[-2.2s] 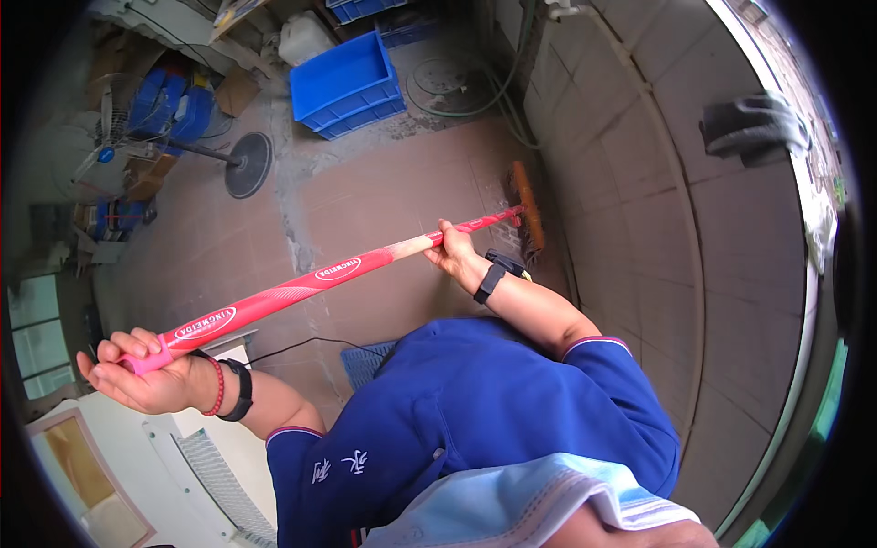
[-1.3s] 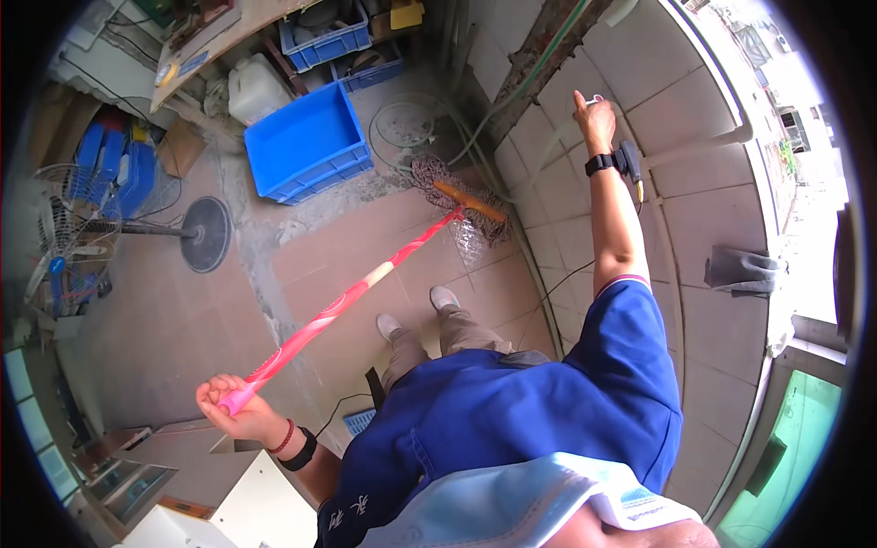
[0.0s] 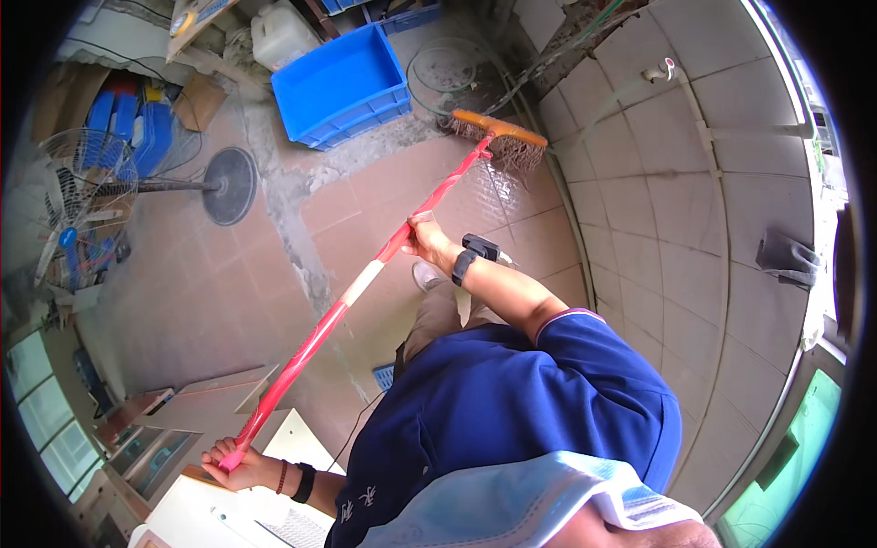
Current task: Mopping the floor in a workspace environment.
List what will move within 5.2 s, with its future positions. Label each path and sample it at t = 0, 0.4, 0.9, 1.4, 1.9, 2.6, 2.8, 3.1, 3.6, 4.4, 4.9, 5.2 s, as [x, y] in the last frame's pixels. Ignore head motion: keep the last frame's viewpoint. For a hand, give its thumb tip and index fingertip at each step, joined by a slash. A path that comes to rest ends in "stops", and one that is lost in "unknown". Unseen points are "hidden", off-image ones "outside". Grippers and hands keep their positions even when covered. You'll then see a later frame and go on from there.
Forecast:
red-handled mop with orange head: [370, 274] [369, 287] [428, 305] [466, 327] [506, 335] [518, 344] [521, 339] [524, 330] [528, 353] [527, 322] stops
left hand: [204, 465]/[209, 456] [227, 455]/[234, 449] [349, 503]/[359, 487] [434, 519]/[442, 510] [544, 480]/[532, 471] [532, 465]/[529, 466] [542, 460]/[536, 464] [558, 464]/[557, 463] [531, 488]/[526, 488] [536, 459]/[533, 464] [559, 460]/[549, 464] [562, 453]/[556, 454]
right hand: [410, 217]/[403, 226] [395, 246]/[390, 256] [420, 271]/[419, 274] [450, 295]/[451, 299] [483, 282]/[485, 287] [504, 315]/[505, 315] [505, 313]/[507, 315] [514, 320]/[514, 322] [511, 331]/[516, 338] [513, 310]/[515, 312] [512, 335]/[512, 338] [515, 324]/[515, 324]

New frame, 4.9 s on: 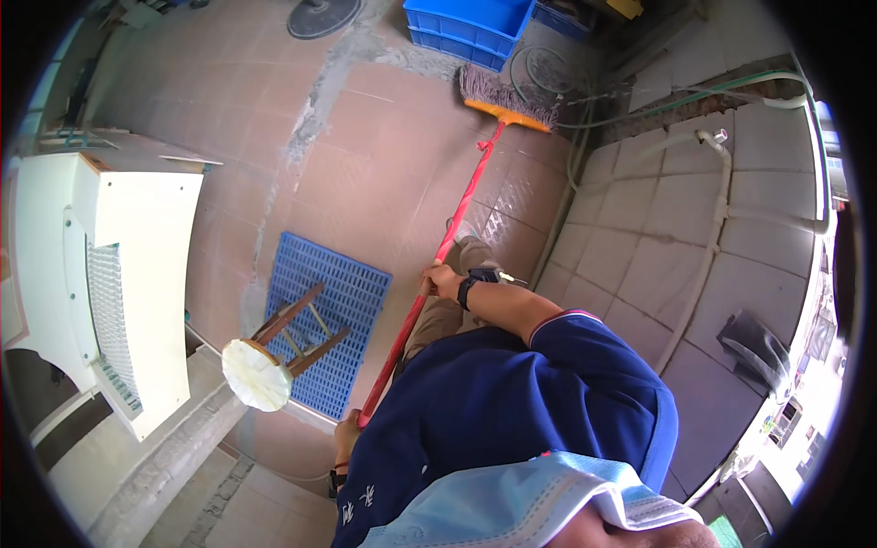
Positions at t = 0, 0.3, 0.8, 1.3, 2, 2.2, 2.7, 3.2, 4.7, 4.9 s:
red-handled mop with orange head: [441, 255] [444, 261] [440, 255] [449, 256] [446, 256] [450, 252] [456, 255] [458, 249] [439, 251] [436, 244]
left hand: [374, 420]/[361, 417] [383, 414]/[375, 411] [378, 415]/[370, 410] [383, 404]/[377, 401] [384, 402]/[377, 400] [385, 400]/[377, 398] [362, 386]/[357, 381] [352, 362]/[348, 360] [355, 396]/[347, 396] [357, 393]/[348, 392]
right hand: [424, 269]/[423, 272] [434, 268]/[434, 268] [429, 266]/[428, 267] [440, 259]/[441, 263] [437, 260]/[439, 262] [440, 258]/[441, 260] [446, 257]/[445, 258] [452, 246]/[450, 248] [427, 260]/[427, 259] [422, 254]/[419, 254]

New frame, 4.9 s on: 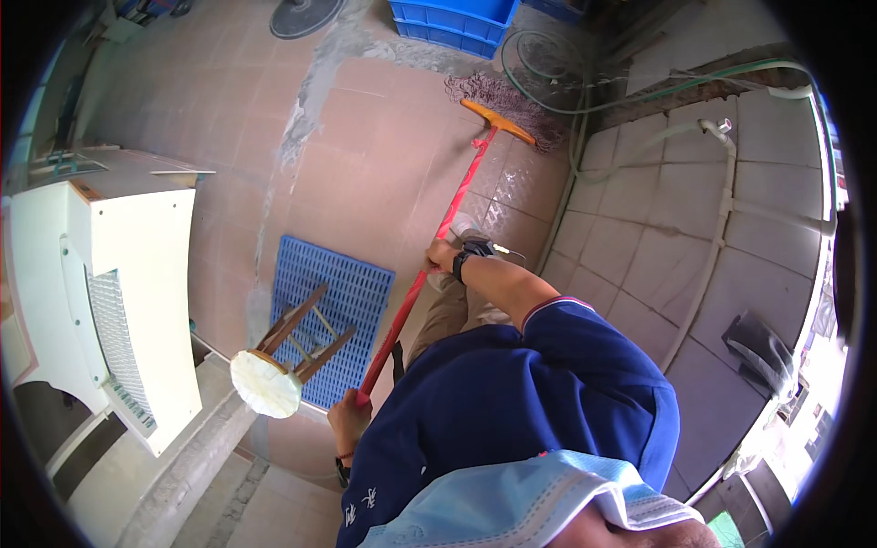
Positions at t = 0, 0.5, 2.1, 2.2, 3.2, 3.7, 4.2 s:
red-handled mop with orange head: [437, 244] [429, 234] [420, 215] [426, 210] [254, 296] [124, 181] [92, 123]
left hand: [365, 399]/[357, 399] [374, 399]/[361, 399] [359, 390]/[348, 385] [360, 388]/[349, 383] [211, 465]/[210, 472] [66, 390]/[68, 400] [22, 228]/[19, 231]
right hand: [423, 253]/[420, 253] [414, 242]/[415, 245] [589, 117]/[614, 122] [554, 130]/[574, 125] [298, 212]/[300, 218] [183, 137]/[186, 137] [136, 113]/[139, 107]

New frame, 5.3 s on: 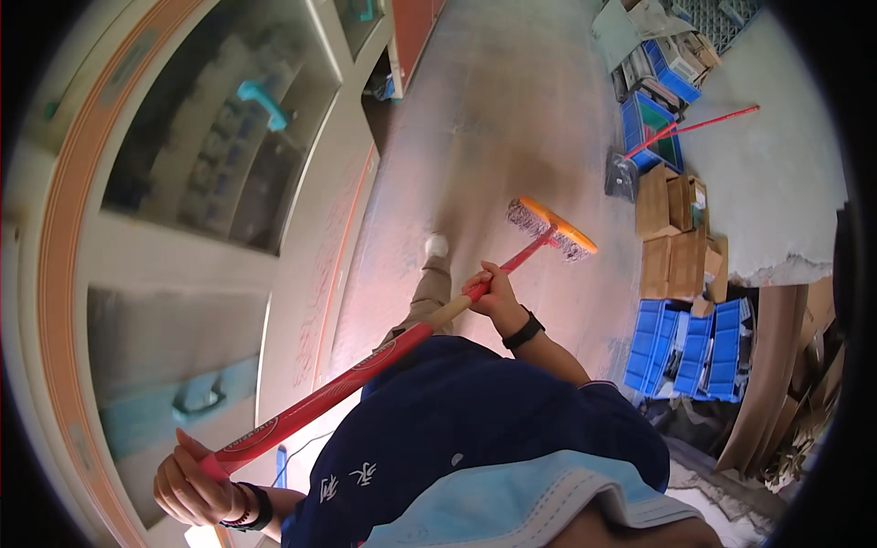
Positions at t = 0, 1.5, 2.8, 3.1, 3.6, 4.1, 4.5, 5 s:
red-handled mop with orange head: [445, 314] outside outside outside outside outside outside outside
left hand: [173, 431]/[172, 450] outside outside outside outside outside outside outside
right hand: [482, 262]/[491, 274] outside outside outside outside outside outside outside

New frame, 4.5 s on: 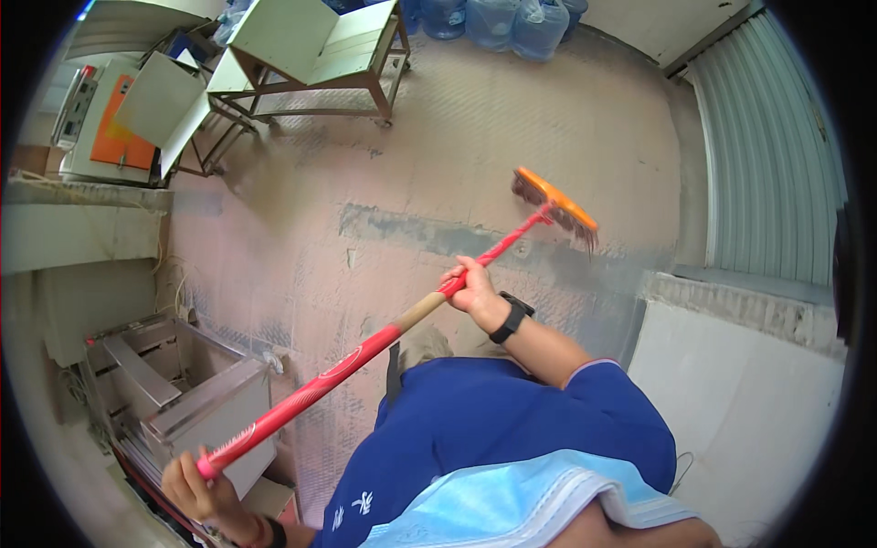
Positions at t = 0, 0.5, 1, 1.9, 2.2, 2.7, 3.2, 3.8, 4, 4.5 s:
red-handled mop with orange head: [421, 310] [409, 180] [476, 125] [568, 88] [600, 77] [519, 158] [641, 97] [490, 173] [543, 168] [613, 176]
left hand: [192, 451]/[185, 457] [300, 305]/[294, 307] [422, 219]/[416, 215] [535, 132]/[526, 136] [587, 126]/[580, 127] [447, 168]/[431, 168] [622, 133]/[612, 134] [389, 131]/[374, 132] [458, 144]/[443, 142] [542, 177]/[535, 175]
right hand: [457, 256]/[463, 264] [386, 203]/[388, 205] [477, 123]/[479, 124] [550, 103]/[564, 105] [587, 96]/[588, 103] [491, 147]/[490, 152] [628, 111]/[626, 117] [465, 147]/[464, 152] [518, 154]/[521, 156] [593, 181]/[592, 184]

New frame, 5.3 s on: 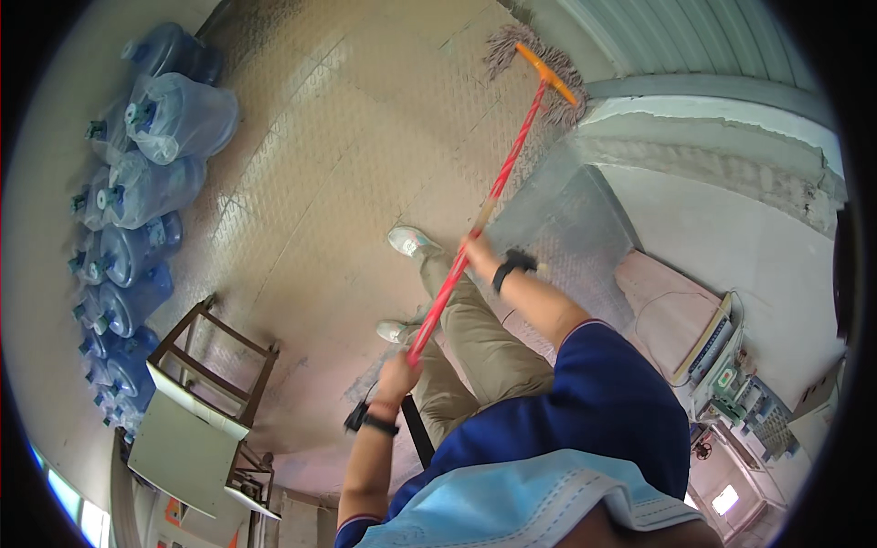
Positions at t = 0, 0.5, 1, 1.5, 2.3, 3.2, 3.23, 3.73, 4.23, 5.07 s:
red-handled mop with orange head: [484, 215] [491, 240] [390, 479] [402, 520] [437, 461] [545, 382] [557, 378] [460, 453] [525, 413] [520, 422]
left hand: [421, 361]/[409, 357] [438, 401]/[421, 398] outside outside outside [482, 471]/[472, 471] [493, 468]/[484, 466] [405, 540]/[398, 537] [455, 497]/[448, 494] [456, 496]/[450, 494]
right hand: [462, 237]/[462, 241] [489, 210]/[488, 215] [383, 456]/[395, 448] [394, 512]/[400, 512] [429, 452]/[434, 453] [530, 357]/[528, 361] [540, 353]/[538, 356] [448, 445]/[454, 439] [513, 402]/[513, 401] [509, 412]/[508, 411]

